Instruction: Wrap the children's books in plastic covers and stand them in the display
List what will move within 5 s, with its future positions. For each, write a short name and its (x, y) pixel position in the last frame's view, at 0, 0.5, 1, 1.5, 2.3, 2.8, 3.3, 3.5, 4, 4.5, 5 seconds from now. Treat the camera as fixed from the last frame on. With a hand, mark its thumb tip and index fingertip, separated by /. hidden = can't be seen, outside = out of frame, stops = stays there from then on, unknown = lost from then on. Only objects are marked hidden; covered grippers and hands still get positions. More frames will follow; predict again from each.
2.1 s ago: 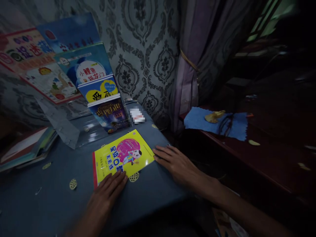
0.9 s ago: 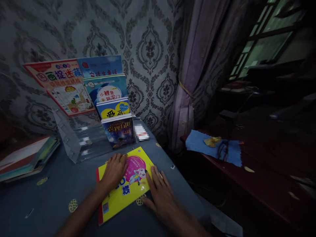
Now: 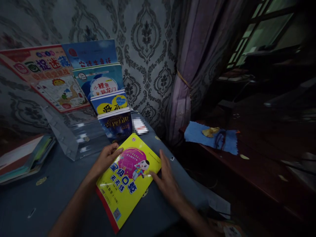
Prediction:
yellow children's workbook: (128, 178) (130, 178) (140, 179) (144, 177) (142, 177) stops
left hand: (127, 149)/(118, 155) (121, 150)/(116, 155) (122, 169)/(120, 174) (123, 161)/(122, 157) (122, 163)/(122, 156) (123, 162)/(122, 156) (146, 160)/(146, 150) (156, 170)/(159, 160) (174, 206)/(183, 197) (176, 215)/(184, 201) (173, 222)/(176, 205)
right hand: (151, 169)/(160, 150) (157, 152)/(149, 154) (143, 139)/(146, 146) (142, 141)/(141, 141) (130, 163)/(129, 148) (141, 145)/(135, 142) (141, 141)/(136, 138) (141, 141)/(136, 139) (140, 142)/(136, 139) (137, 152)/(134, 145) (140, 159)/(136, 152)

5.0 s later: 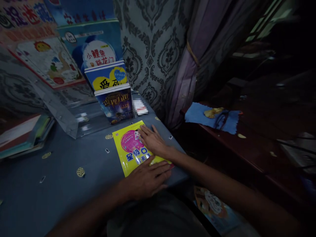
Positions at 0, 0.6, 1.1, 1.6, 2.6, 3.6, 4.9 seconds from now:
yellow children's workbook: (140, 151) (140, 151) (140, 151) (140, 151) (104, 161) (32, 117) outside
left hand: (168, 186)/(171, 174) (152, 170)/(151, 166) (126, 145)/(121, 136) (117, 136)/(114, 132) (75, 161)/(89, 141) unknown
right hand: (140, 137)/(136, 131) (152, 157)/(145, 147) (136, 131)/(136, 123) (137, 131)/(137, 123) (117, 138)/(117, 141) (61, 113)/(71, 117) outside

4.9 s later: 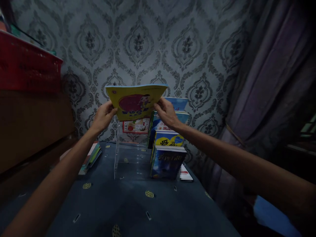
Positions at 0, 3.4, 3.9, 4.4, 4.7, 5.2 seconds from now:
yellow children's workbook: (136, 105) (135, 114) stops
reddish-brown booklet with white panel: (67, 155) (67, 155) (67, 155) (67, 155) (67, 155) (78, 154)
right hand: (152, 103)/(147, 99) (148, 98)/(149, 100) (148, 96)/(149, 100) (149, 89)/(149, 93) (147, 170)/(139, 170) (136, 226)/(129, 222)

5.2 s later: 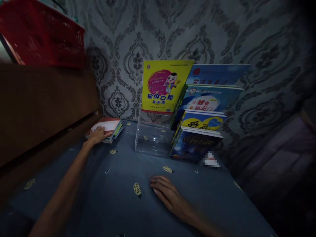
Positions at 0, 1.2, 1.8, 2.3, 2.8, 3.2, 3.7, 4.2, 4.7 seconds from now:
reddish-brown booklet with white panel: (105, 127) (106, 143) (112, 163) (140, 187) (148, 195) (188, 207) (214, 211) (209, 210) (208, 209)
left hand: (110, 133)/(105, 128) (103, 156)/(107, 145) (111, 176)/(114, 174) (159, 215)/(150, 199) (127, 177)/(122, 168) (158, 191)/(153, 185) (181, 199)/(176, 195) (182, 189)/(180, 180) (178, 198)/(180, 190)
right hand: (155, 190)/(148, 185) (157, 189)/(151, 191) (159, 187)/(154, 190) (169, 172)/(160, 173) (165, 202)/(159, 200) (182, 210)/(174, 201) (204, 208)/(191, 192) (201, 210)/(189, 194) (196, 201)/(182, 190)

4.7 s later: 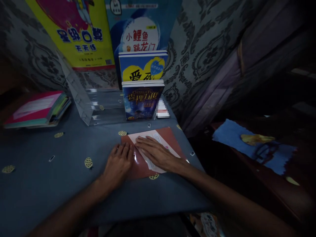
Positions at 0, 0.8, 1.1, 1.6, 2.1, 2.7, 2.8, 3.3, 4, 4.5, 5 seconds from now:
left hand: (128, 154)/(132, 147) (125, 159)/(129, 153) (126, 158)/(131, 152) (128, 157)/(132, 149) (128, 152)/(132, 146) (133, 145)/(133, 142) (133, 145)/(133, 142) (134, 146)/(134, 141) (140, 146)/(140, 137) (164, 144)/(166, 133) (183, 166)/(187, 157)
right hand: (141, 151)/(132, 147) (120, 148)/(117, 144) (125, 148)/(120, 142) (132, 147)/(129, 139) (141, 145)/(137, 138) (153, 142)/(147, 135) (156, 141)/(150, 134) (168, 134)/(161, 130) (175, 128)/(164, 126) (177, 125)/(165, 122) (176, 124)/(165, 125)

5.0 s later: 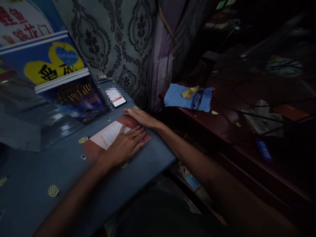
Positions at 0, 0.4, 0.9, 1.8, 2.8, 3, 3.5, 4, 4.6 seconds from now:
reddish-brown booklet with white panel: (116, 142) (116, 142) (116, 142) (116, 142) (116, 142) (116, 142) (118, 142) (114, 153) (102, 175)
left hand: (143, 142)/(146, 132) (148, 146)/(150, 137) (149, 149)/(151, 137) (122, 184)/(126, 165) (106, 185)/(100, 168) (99, 169)/(94, 155) (94, 155)/(90, 144) (89, 153)/(91, 142) (89, 151)/(91, 140)
right hand: (125, 109)/(120, 113) (125, 110)/(121, 116) (125, 113)/(121, 116) (123, 117)/(120, 117) (125, 126)/(120, 120) (125, 126)/(120, 120) (125, 126)/(120, 121) (125, 135)/(123, 131) (125, 156)/(121, 156)

